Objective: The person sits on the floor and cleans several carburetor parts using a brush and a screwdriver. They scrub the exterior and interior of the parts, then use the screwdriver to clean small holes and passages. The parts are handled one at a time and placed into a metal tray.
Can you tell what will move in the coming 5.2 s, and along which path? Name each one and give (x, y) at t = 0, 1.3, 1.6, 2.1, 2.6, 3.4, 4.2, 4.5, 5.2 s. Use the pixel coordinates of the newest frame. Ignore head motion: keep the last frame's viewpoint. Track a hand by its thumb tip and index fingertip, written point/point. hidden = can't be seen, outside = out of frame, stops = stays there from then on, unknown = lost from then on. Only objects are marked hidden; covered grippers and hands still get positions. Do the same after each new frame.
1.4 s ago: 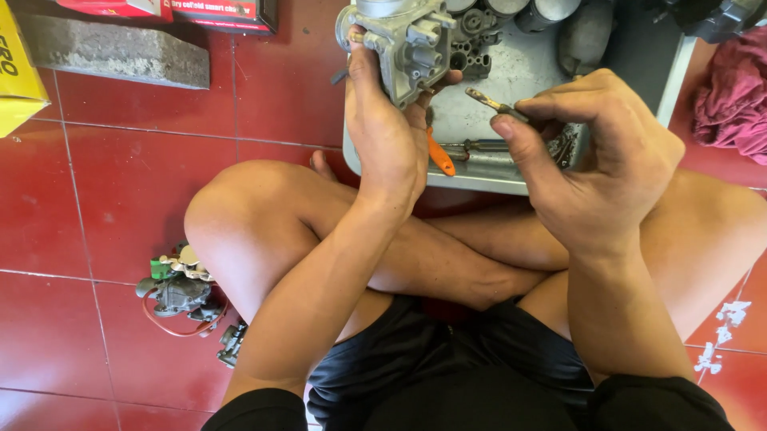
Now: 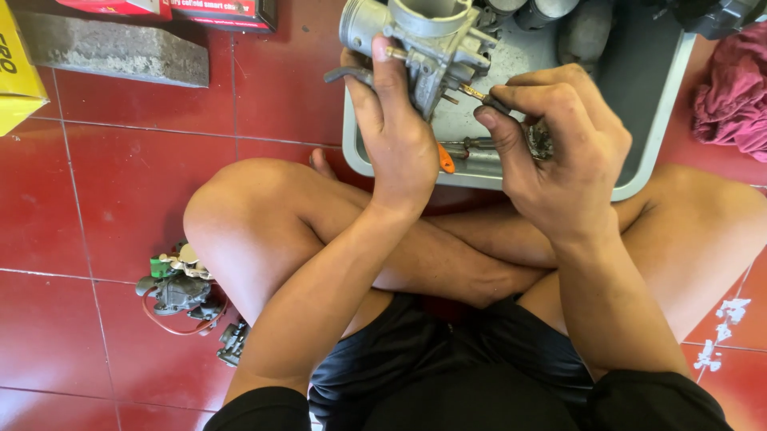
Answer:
silver carburetor body: (425, 46) (446, 47) (453, 48) (440, 40) (441, 41) (458, 57) (437, 44) (432, 39) (435, 45)
small brass-tipped tool with dark grip: (485, 99) (498, 88) (496, 91) (452, 117) (462, 119) (537, 85) (548, 74) (504, 86) (518, 90)
left hand: (371, 48)/(373, 26) (405, 34)/(478, 38) (403, 33)/(461, 29) (393, 28)/(440, 36) (395, 31)/(438, 41) (409, 52)/(439, 25) (388, 35)/(453, 22) (389, 34)/(456, 28) (392, 66)/(359, 43)
right hand: (485, 101)/(502, 99) (508, 94)/(524, 87) (508, 94)/(520, 113) (459, 121)/(479, 122) (463, 125)/(485, 127) (547, 92)/(564, 112) (571, 79)/(579, 105) (520, 91)/(530, 81) (541, 101)/(547, 92)

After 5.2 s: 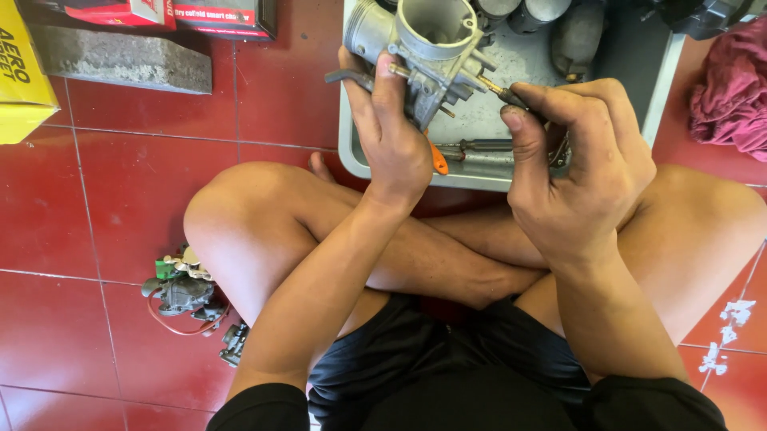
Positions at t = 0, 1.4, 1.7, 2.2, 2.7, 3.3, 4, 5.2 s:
silver carburetor body: (425, 50) (401, 49) (380, 28) (371, 25) (392, 29) (407, 30) (406, 30) (485, 65)
small brass-tipped tool with dark grip: (500, 92) (447, 123) (429, 81) (412, 76) (426, 89) (443, 105) hidden hidden
orange-handled paintbrush: (437, 158) (437, 158) (437, 158) (421, 151) (471, 147) hidden (534, 165) (574, 132)
left hand: (383, 71)/(353, 49) (354, 30)/(400, 36) (332, 20)/(392, 5) (325, 18)/outside (337, 14)/(369, 1) (362, 9)/outside (362, 15)/outside (434, 56)/(463, 34)
right hand: (522, 103)/(528, 94) (481, 157)/(489, 144) (498, 152)/(495, 142) (447, 154)/(432, 158) (514, 131)/(516, 106) (511, 125)/(517, 113) (534, 132)/(534, 124) (542, 98)/(547, 87)

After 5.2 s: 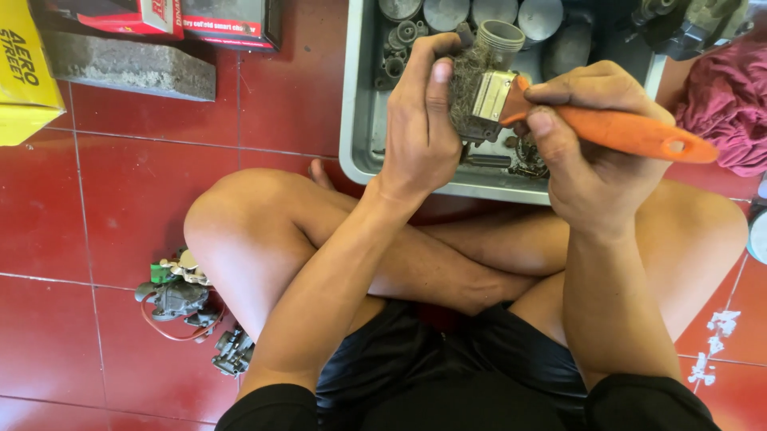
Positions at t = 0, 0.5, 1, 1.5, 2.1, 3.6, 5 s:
silver carburetor body: (485, 74) (502, 72) (497, 95) (502, 97) (487, 84) (469, 77) (458, 49)
orange-handled paintbrush: (569, 117) (613, 102) (587, 108) (588, 106) (574, 88) (545, 118) (616, 72)
left hand: (438, 64)/(465, 46) (465, 60)/(482, 51) (519, 101)/(488, 69) (526, 108)/(491, 73) (498, 100)/(474, 56) (475, 104)/(469, 39) (457, 47)/(441, 9)
right hand: (538, 106)/(543, 96) (608, 84)/(619, 78) (527, 79)/(550, 109) (553, 76)/(566, 112) (539, 69)/(541, 113) (502, 97)/(507, 93) (573, 51)/(590, 48)

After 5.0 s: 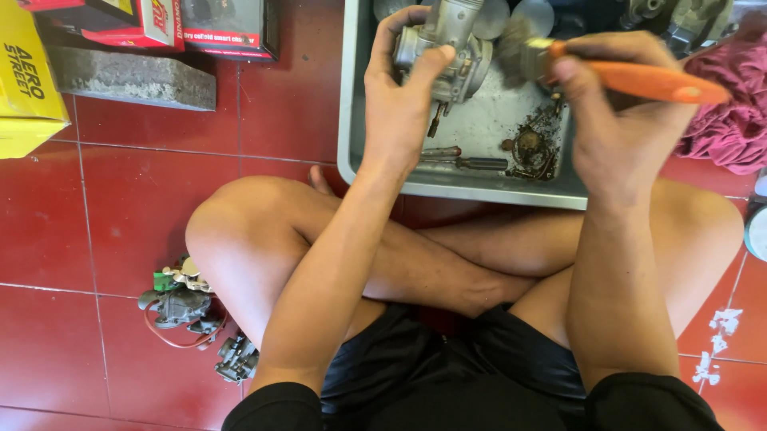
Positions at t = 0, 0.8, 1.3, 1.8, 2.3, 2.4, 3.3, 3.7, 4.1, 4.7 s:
silver carburetor body: (448, 54) (481, 90) (496, 98) (464, 74) (484, 80) (467, 80) (424, 73) (408, 64) (393, 64) (396, 62)
small brass-tipped tool with dark grip: (436, 120) (464, 155) hidden hidden hidden (468, 141) hidden hidden hidden hidden
orange-handled paintbrush: (602, 72) (589, 92) (623, 58) (547, 121) (616, 68) (594, 79) (531, 134) (519, 127) (498, 162) (475, 136)
left hand: (447, 52)/(430, 17) (457, 44)/(485, 51) (519, 113)/(497, 67) (500, 98)/(500, 55) (498, 70)/(494, 42) (468, 50)/(472, 29) (390, 43)/(446, 37) (350, 22)/(427, 30) (355, 43)/(409, 33) (359, 48)/(415, 44)
right hand: (560, 53)/(576, 50) (538, 70)/(552, 61) (580, 45)/(598, 38) (510, 98)/(516, 96) (575, 63)/(607, 53) (554, 77)/(584, 65) (485, 149)/(496, 124) (473, 136)/(484, 126) (457, 164)/(450, 160) (455, 130)/(446, 133)

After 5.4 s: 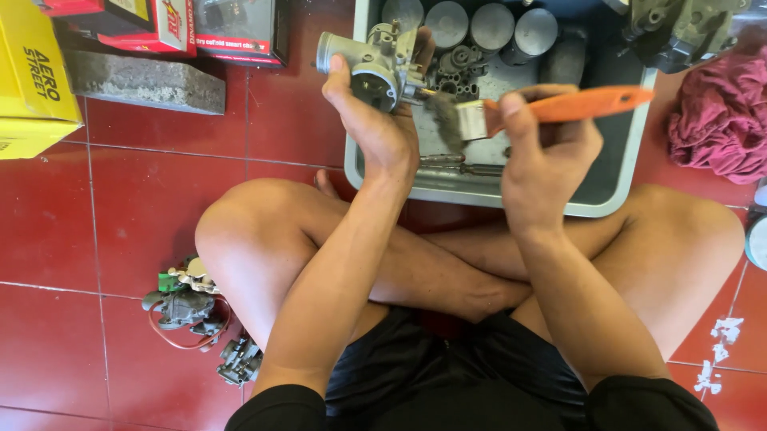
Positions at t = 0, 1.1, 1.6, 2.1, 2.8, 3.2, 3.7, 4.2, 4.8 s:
silver carburetor body: (378, 67) (381, 63) (381, 63) (396, 59) (521, 83) (526, 82) (515, 79) stops
orange-handled paintbrush: (533, 111) (482, 134) (487, 146) (543, 99) (598, 87) (592, 79) (575, 71) (562, 76) (571, 88)
left hand: (335, 59)/(387, 26) (364, 74)/(311, 80) (370, 69)/(338, 52) (357, 44)/(408, 24) (511, 95)/(495, 62) (497, 114)/(494, 82) (494, 125)/(496, 83) (485, 126)/(484, 92) (488, 112)/(488, 80)
right hand: (510, 93)/(517, 100) (460, 117)/(469, 119) (463, 121)/(467, 123) (516, 89)/(508, 75) (538, 103)/(561, 75) (545, 101)/(552, 89) (534, 98)/(542, 69) (527, 102)/(549, 76) (534, 88)/(534, 73)

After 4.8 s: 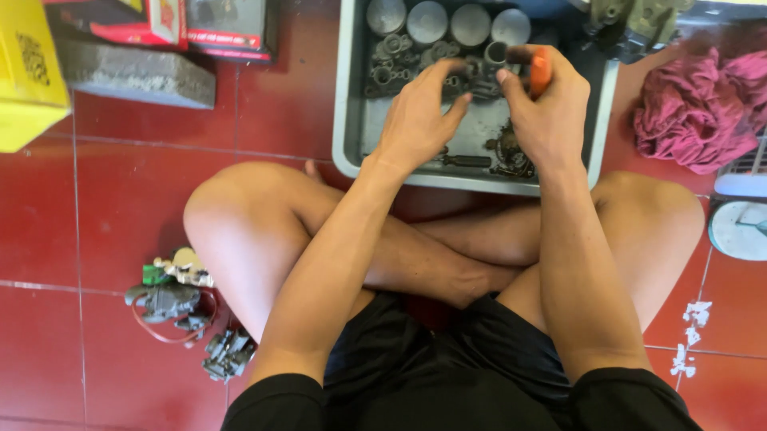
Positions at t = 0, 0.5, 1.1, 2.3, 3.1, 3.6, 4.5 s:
orange-handled paintbrush: (541, 72) (278, 266) (181, 330) outside (710, 140) (505, 129) (460, 145)
gray carburetor with black knob: (229, 353) (229, 353) (222, 358) outside (527, 94) (450, 76) (378, 47)
left hand: (466, 97)/(465, 68) (235, 281)/(200, 236) (232, 375)/(184, 361) outside outside (465, 26)/(465, 28) (287, 5)/outside
right hand: (507, 73)/(507, 59) (227, 261)/(225, 253) (176, 357)/(178, 344) outside (587, 111)/(630, 85) (474, 100)/(478, 97) (471, 165)/(477, 160)

